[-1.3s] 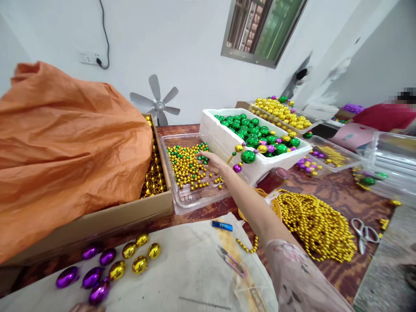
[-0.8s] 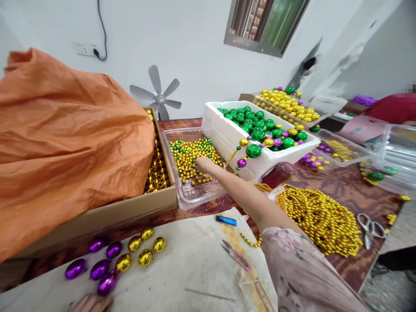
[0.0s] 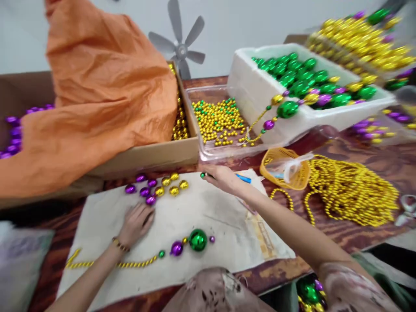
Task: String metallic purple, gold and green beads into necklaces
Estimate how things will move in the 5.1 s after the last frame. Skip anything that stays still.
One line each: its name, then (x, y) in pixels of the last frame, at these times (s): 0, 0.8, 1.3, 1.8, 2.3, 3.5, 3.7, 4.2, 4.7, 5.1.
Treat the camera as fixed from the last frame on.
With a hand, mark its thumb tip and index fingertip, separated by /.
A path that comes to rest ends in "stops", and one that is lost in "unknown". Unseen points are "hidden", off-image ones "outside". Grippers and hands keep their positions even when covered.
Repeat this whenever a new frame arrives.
handful of small green beads: (203, 175) (205, 188) stops
white thread spool: hidden (349, 240) (275, 201) (277, 197) (231, 282) outside outside outside outside outside
right hand: (204, 175)/(203, 175) (333, 246)/(310, 230) (288, 221)/(288, 216) (281, 203)/(278, 194) (235, 299)/(236, 254) (234, 290)/(231, 289) outside/(231, 306) outside outside outside

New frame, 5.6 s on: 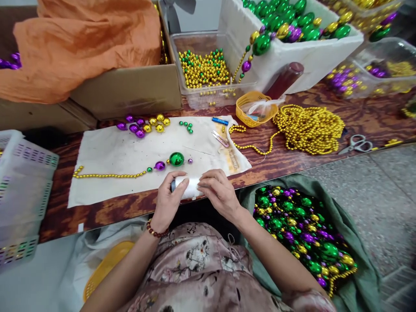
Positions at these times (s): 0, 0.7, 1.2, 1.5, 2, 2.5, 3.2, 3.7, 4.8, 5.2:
white thread spool: (187, 187) (189, 185) (190, 183) (193, 182) (191, 182) (192, 183) (193, 183) (197, 186) (198, 187) (200, 188)
left hand: (187, 180)/(185, 177) (187, 176)/(186, 175) (187, 173)/(186, 172) (189, 171)/(188, 171) (190, 173)/(188, 172) (192, 174)/(190, 173) (194, 177)/(191, 174) (193, 173)/(193, 175) (196, 175)/(193, 176) (201, 178)/(198, 179)
right hand: (200, 186)/(198, 186) (204, 184)/(201, 188) (203, 183)/(199, 182) (206, 183)/(203, 187) (203, 185)/(201, 183) (204, 185)/(204, 188) (206, 184)/(203, 187) (207, 190)/(207, 192) (208, 191)/(209, 193) (212, 192)/(210, 194)

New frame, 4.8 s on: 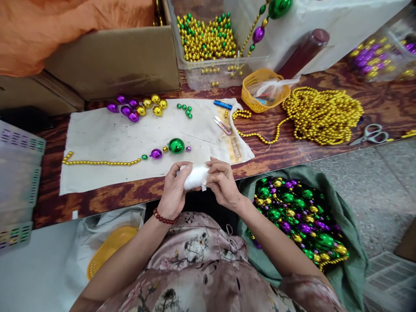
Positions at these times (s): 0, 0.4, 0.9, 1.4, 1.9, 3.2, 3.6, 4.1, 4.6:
white thread spool: (195, 178) (198, 178) (199, 180) (200, 180) (200, 177) (165, 172) (120, 138) (111, 134) (111, 133)
length of white thread: hidden hidden hidden hidden hidden (236, 185) (274, 155) hidden hidden
left hand: (193, 164)/(190, 166) (199, 168)/(195, 169) (197, 169)/(194, 172) (194, 168)/(203, 171) (191, 167)/(203, 168) (159, 168)/(161, 162) (113, 139)/(123, 131) (121, 142)/(109, 124) (139, 148)/(139, 134)
right hand: (206, 182)/(207, 185) (211, 183)/(208, 186) (213, 184)/(209, 188) (220, 174)/(219, 178) (225, 174)/(225, 177) (308, 154)/(319, 155) (321, 125)/(336, 118) (246, 44)/(255, 56) (240, 63)/(240, 77)

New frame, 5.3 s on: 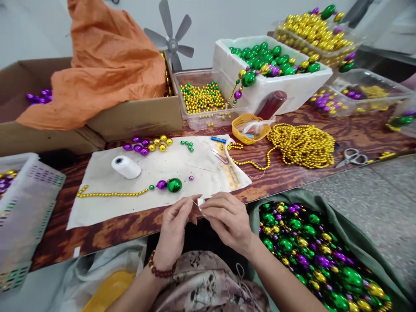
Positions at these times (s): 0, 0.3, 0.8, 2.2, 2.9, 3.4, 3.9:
pink thread snips: (220, 156) (220, 156) (220, 156) (220, 156) (220, 149) (167, 179) (151, 185)
length of white thread: (196, 204) (191, 213) (187, 221) (175, 218) (165, 216) (158, 223) (155, 225)
left hand: (193, 201)/(200, 201) (197, 216)/(194, 206) (193, 228)/(191, 215) (178, 227)/(178, 230) (173, 245)/(177, 243) (167, 252)/(169, 252) (164, 255)/(165, 256)
right hand: (208, 213)/(200, 215) (201, 227)/(196, 229) (197, 222)/(195, 224) (211, 168)/(210, 173) (221, 152)/(223, 149) (174, 182)/(172, 178) (159, 187)/(158, 184)

